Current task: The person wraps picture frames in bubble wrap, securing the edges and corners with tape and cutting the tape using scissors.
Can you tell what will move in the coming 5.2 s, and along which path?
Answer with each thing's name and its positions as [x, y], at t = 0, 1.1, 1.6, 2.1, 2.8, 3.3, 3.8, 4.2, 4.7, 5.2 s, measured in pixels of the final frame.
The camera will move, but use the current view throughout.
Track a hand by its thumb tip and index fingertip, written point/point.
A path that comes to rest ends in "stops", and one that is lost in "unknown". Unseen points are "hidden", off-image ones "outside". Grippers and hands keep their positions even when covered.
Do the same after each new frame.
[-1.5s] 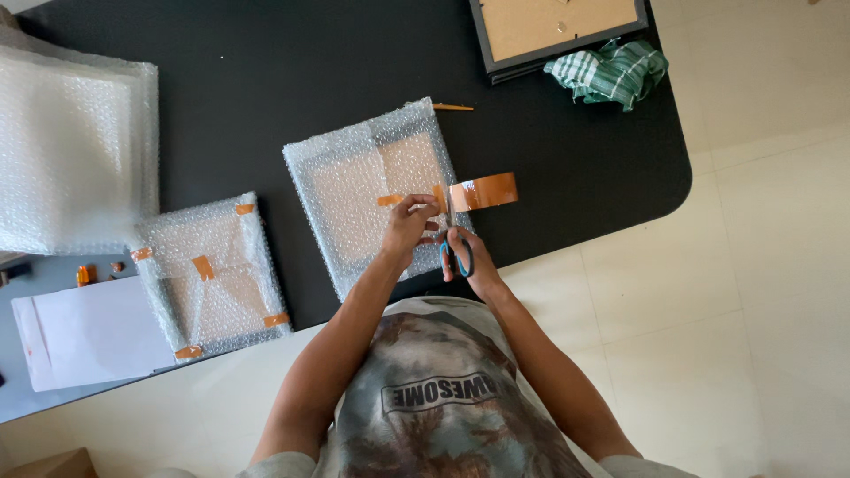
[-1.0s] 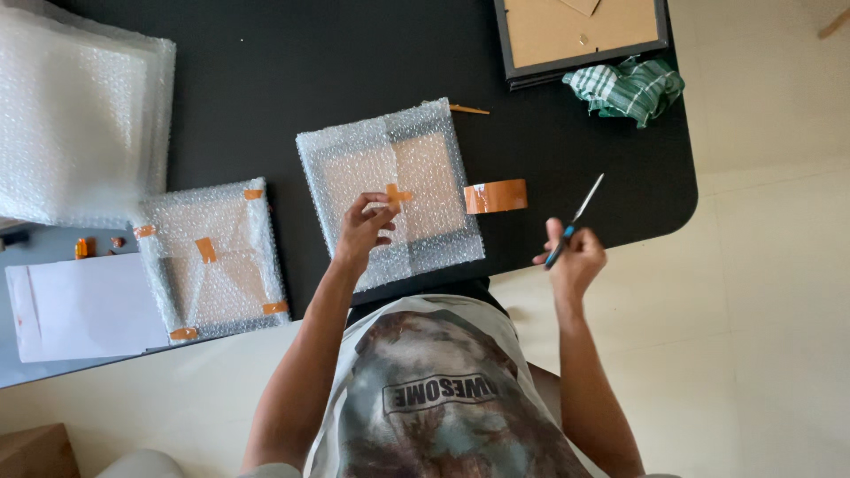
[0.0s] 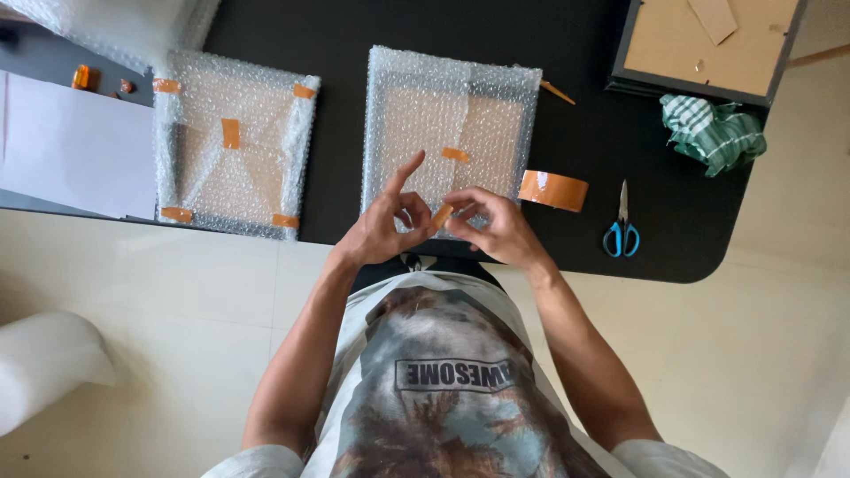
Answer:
piece of orange tape: [441, 215] [517, 139] [520, 24] [498, 18] [423, 148] [419, 182] [379, 208] [393, 187] [391, 180] [389, 217]
left hand: [433, 235]/[423, 153] [378, 108]/[369, 78] [421, 87]/[412, 64] [419, 78]/[414, 66] [387, 182]/[386, 177] [365, 228]/[373, 222] [366, 231]/[368, 223] [377, 230]/[375, 223] [381, 221]/[378, 216] [379, 215]/[380, 211]
right hand: [442, 226]/[443, 200] [481, 185]/[519, 143] [512, 98]/[519, 23] [504, 82]/[497, 18] [440, 190]/[429, 149] [429, 224]/[418, 187] [394, 236]/[376, 216] [392, 232]/[386, 195] [392, 226]/[387, 187] [382, 229]/[386, 218]

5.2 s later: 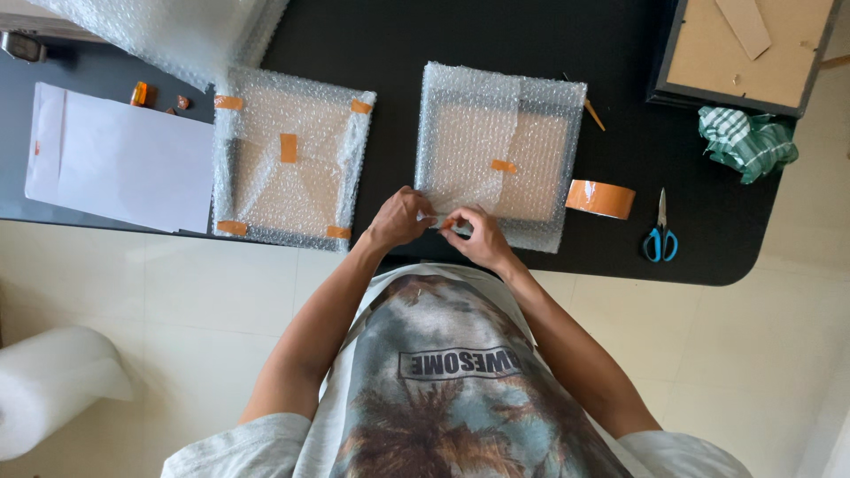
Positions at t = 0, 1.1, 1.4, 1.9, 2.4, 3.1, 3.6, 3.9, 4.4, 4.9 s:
left hand: [432, 221]/[432, 217] [431, 222]/[431, 219] [430, 220]/[431, 217] [434, 221]/[432, 209] [443, 226]/[438, 216] [483, 249]/[485, 219] [556, 215]/[558, 191] [571, 206]/[567, 195] [582, 193]/[577, 195] [576, 189]/[569, 192]
right hand: [441, 235]/[444, 224] [436, 225]/[446, 198] [443, 220]/[448, 203] [439, 202]/[455, 198] [481, 213]/[483, 209] [537, 243]/[538, 238] [608, 226]/[635, 197] [613, 222]/[632, 189] stops

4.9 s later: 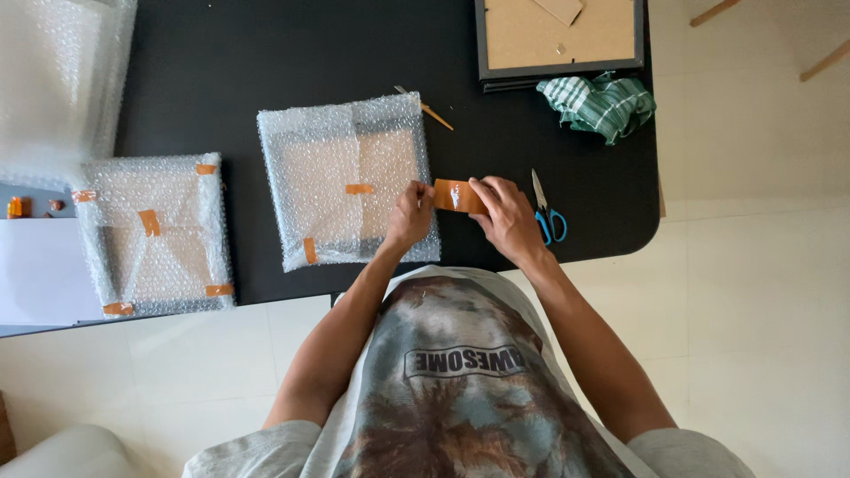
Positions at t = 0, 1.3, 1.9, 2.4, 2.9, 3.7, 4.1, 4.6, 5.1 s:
blue-handled scissors: [546, 210] [543, 200] [566, 200] [440, 265] [438, 241] [441, 230] stops
right hand: [472, 217]/[469, 183] [537, 204]/[545, 196] [553, 226]/[560, 215] [442, 270]/[429, 281] [444, 240]/[424, 251] [447, 229]/[430, 243] [437, 234]/[434, 251] [437, 236]/[435, 255] [449, 228]/[425, 249]

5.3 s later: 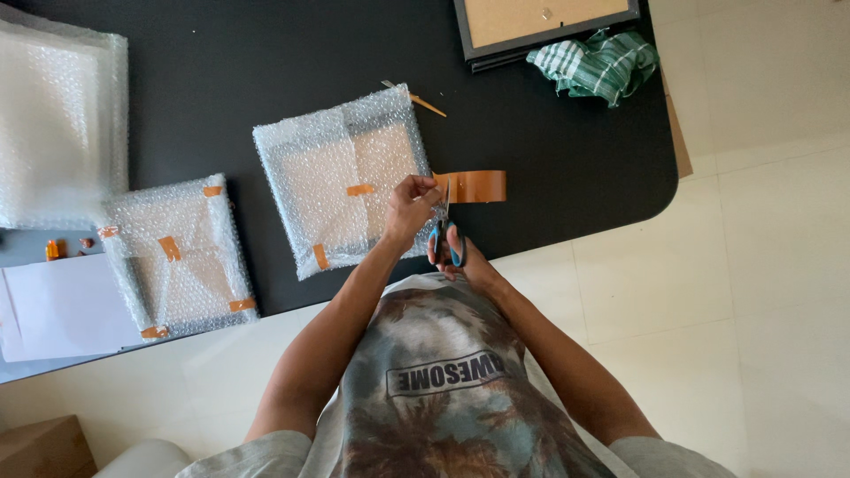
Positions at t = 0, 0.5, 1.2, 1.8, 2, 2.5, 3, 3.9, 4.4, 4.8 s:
blue-handled scissors: [445, 226] [448, 222] [447, 217] [446, 220] [444, 219] [443, 218] [444, 205] [494, 207] [562, 169] [532, 180]
roll of orange tape: [478, 186] [480, 186] [478, 186] [479, 186] [480, 187] [479, 187] [478, 186] [463, 189] [463, 189] [448, 192]
piece of orange tape: hidden hidden hidden hidden hidden hidden hidden [397, 185] [369, 198] [367, 203]
left hand: [438, 189]/[432, 183] [439, 184]/[432, 181] [436, 183]/[430, 180] [439, 183]/[434, 180] [436, 183]/[432, 180] [433, 187]/[430, 180] [435, 189]/[431, 183] [394, 180]/[393, 184] [376, 212]/[366, 195] [375, 217]/[365, 205]
right hand: [448, 223]/[427, 247] [457, 218]/[430, 242] [448, 219]/[435, 245] [449, 218]/[436, 246] [448, 216]/[429, 245] [451, 214]/[424, 240] [445, 204]/[431, 244] [499, 213]/[492, 234] [554, 192]/[578, 187] [472, 193]/[474, 181]

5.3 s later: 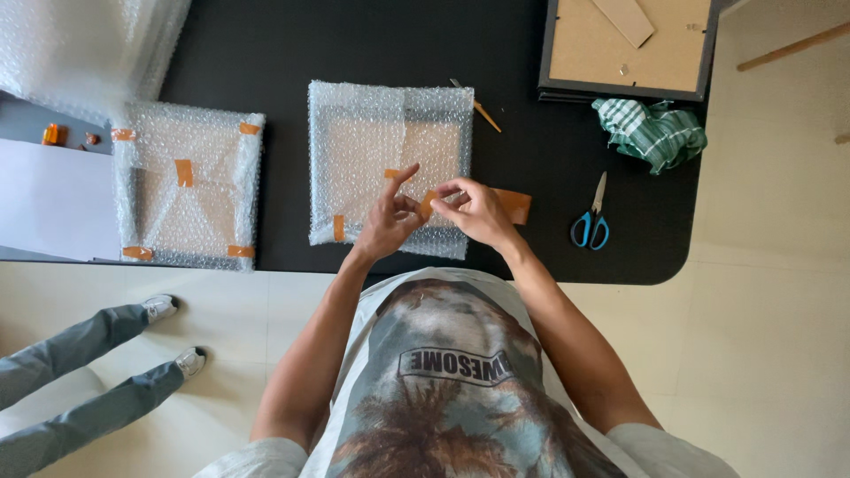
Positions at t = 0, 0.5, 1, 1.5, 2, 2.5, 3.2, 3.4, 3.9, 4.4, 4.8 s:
roll of orange tape: [507, 206] [507, 206] [507, 206] [507, 206] [544, 199] [555, 204] stops
piece of orange tape: [429, 204] [429, 200] [443, 188] [466, 191] [579, 150] [445, 224] [464, 185] [466, 183] [448, 232] stops
left hand: [424, 220]/[419, 166] [426, 208]/[405, 166] [427, 258]/[433, 235] [424, 257]/[431, 244] [440, 249]/[434, 242] [436, 241]/[431, 239] [436, 233]/[434, 227] stops
right hand: [430, 206]/[437, 192] [433, 201]/[437, 201] [456, 229]/[446, 198] [480, 225]/[471, 200] [564, 193]/[587, 162] [443, 271]/[446, 234] [458, 235]/[465, 194] [457, 233]/[468, 192] [453, 238]/[456, 227] [445, 236]/[446, 223] [443, 237]/[447, 221]

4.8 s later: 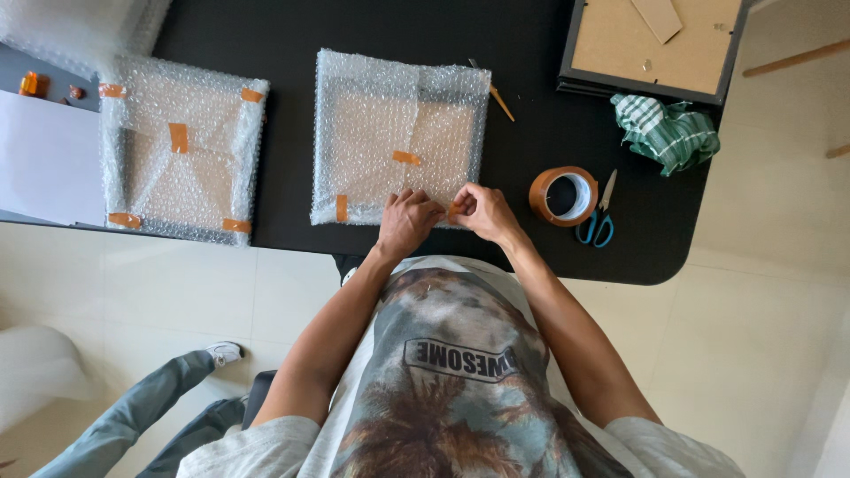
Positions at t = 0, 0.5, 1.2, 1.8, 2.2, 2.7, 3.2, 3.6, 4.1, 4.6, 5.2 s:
roll of orange tape: [563, 195] [563, 195] [563, 195] [563, 195] [563, 195] [563, 195] [563, 195] [563, 195] [563, 194] [513, 185] [436, 203]
left hand: [440, 216]/[438, 213] [442, 216]/[438, 213] [439, 216]/[438, 215] [440, 215]/[437, 214] [443, 220]/[445, 210] [447, 220]/[445, 212] [400, 185]/[401, 178] [343, 127]/[341, 114] [388, 134]/[393, 124] [428, 140]/[435, 120] [424, 168]/[428, 157]
right hand: [448, 221]/[453, 204] [450, 219]/[456, 201] [449, 217]/[469, 177] [454, 191]/[478, 177] [453, 213]/[481, 186] [451, 221]/[479, 183] [450, 220]/[479, 183] [455, 201]/[483, 178] [567, 198]/[589, 201] [534, 175]/[539, 149] [449, 180]/[434, 154]

